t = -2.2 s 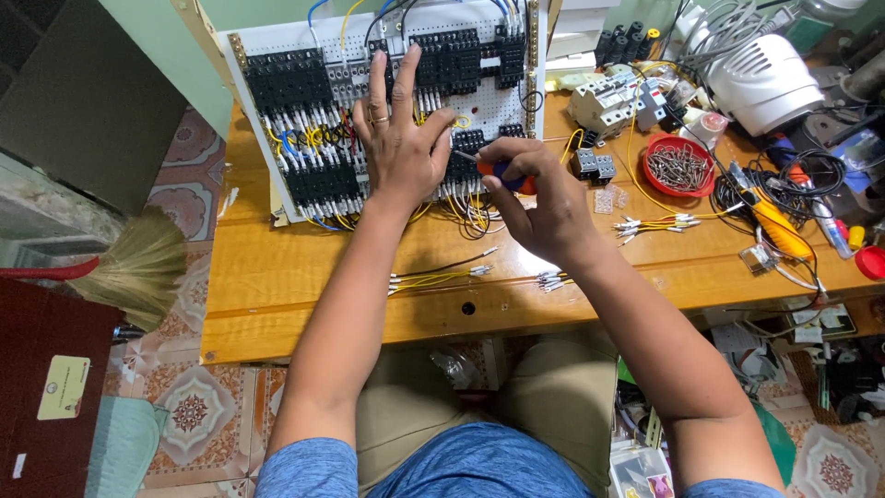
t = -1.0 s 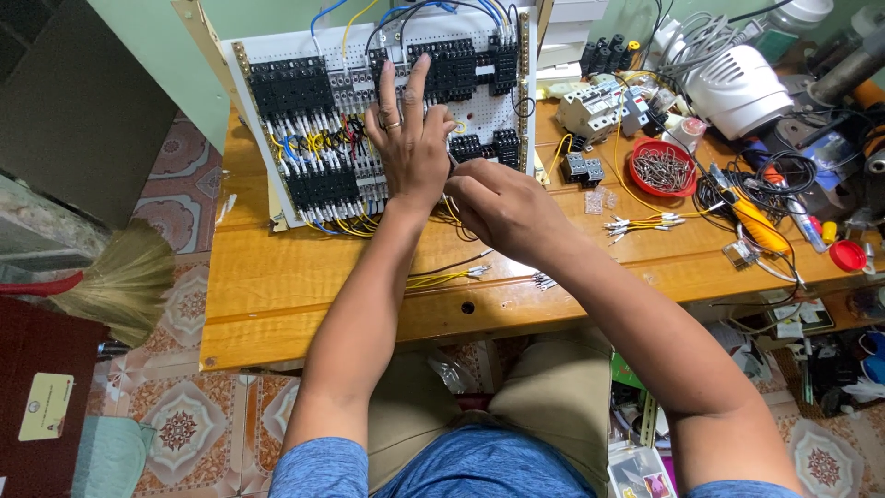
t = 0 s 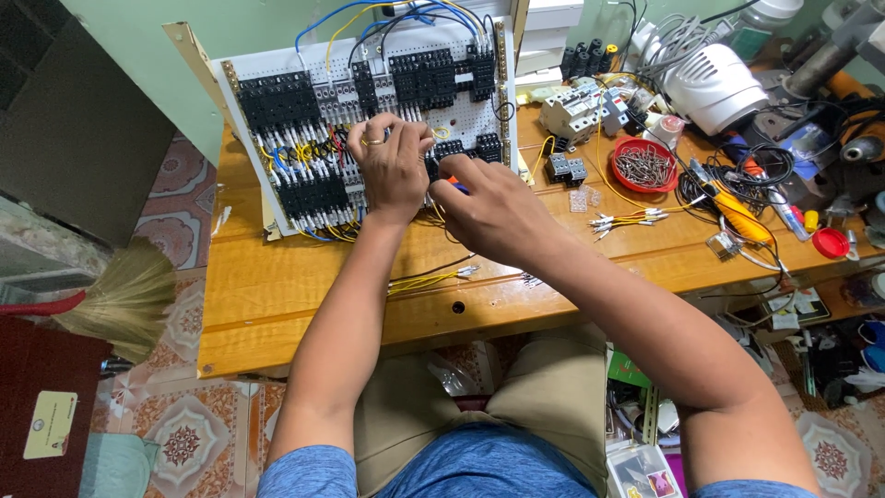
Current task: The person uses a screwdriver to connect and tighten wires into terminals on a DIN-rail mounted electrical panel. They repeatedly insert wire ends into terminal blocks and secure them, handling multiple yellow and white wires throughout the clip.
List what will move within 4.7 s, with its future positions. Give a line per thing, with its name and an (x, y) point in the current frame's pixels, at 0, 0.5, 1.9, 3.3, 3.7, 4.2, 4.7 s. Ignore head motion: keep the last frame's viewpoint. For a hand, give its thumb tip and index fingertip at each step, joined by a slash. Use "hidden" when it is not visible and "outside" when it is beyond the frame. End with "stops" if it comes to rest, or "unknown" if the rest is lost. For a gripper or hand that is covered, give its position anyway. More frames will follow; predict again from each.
left hand: (434, 134)/(424, 142) (436, 132)/(434, 129) (431, 130)/(436, 125) (420, 132)/(425, 122) (419, 133)/(424, 122) (417, 133)/(422, 123) (398, 124)/(403, 112)
right hand: (447, 203)/(439, 195) (442, 202)/(435, 196) (453, 205)/(437, 190) (448, 199)/(442, 179) (451, 198)/(441, 184) (461, 192)/(455, 187) (462, 202)/(462, 186)

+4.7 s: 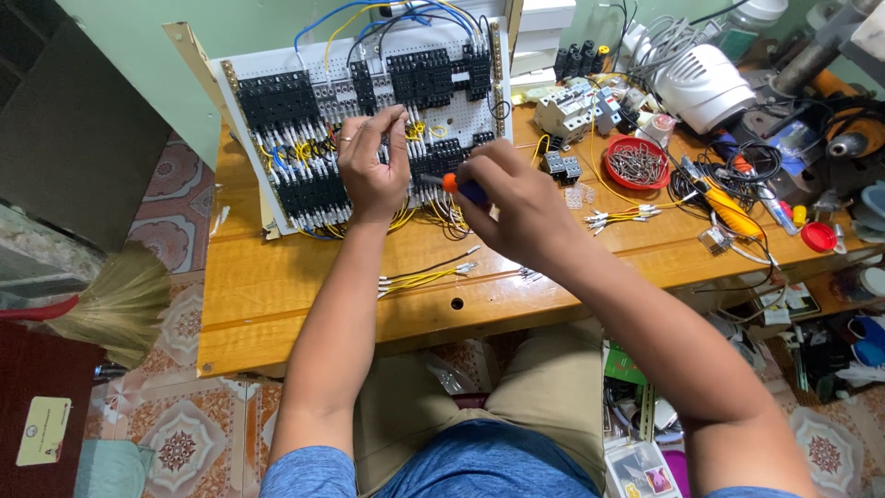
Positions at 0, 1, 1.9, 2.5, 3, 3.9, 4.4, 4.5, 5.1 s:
orange and blue screwdriver: (458, 185) (589, 322) (587, 332) (586, 328) (586, 327) (598, 321) (605, 321) stops
left hand: (398, 121)/(403, 110) (538, 312)/(545, 295) (548, 327)/(544, 322) (539, 319)/(532, 316) (539, 311)/(532, 312) (537, 307)/(535, 322) (533, 305)/(527, 307) stops
right hand: (462, 196)/(462, 180) (544, 318)/(544, 310) (557, 324)/(561, 322) (558, 314)/(563, 314) (556, 313)/(562, 317) (563, 308)/(568, 312) stops

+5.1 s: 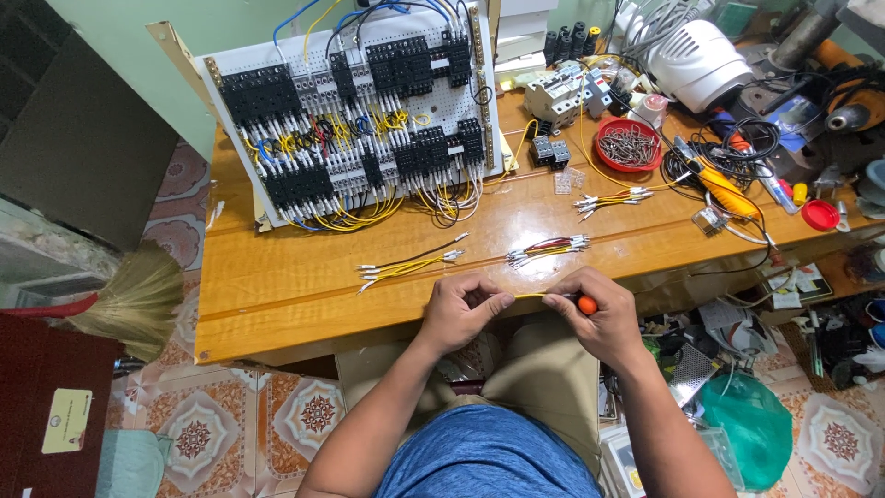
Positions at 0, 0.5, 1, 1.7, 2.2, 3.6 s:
orange and blue screwdriver: (586, 304) (589, 306) (663, 196) (669, 172) (686, 198) hidden
short yellow jumper wire: (528, 295) (534, 298) (614, 195) hidden hidden hidden
left hand: (511, 296)/(503, 296) (513, 298)/(509, 291) (513, 302)/(507, 288) (513, 299)/(507, 289) (449, 168)/(445, 168) (398, 127)/(416, 127)
right hand: (545, 295)/(552, 296) (558, 295)/(563, 293) (634, 204)/(642, 196) (641, 181)/(647, 177) (646, 212)/(652, 174) (421, 155)/(412, 153)

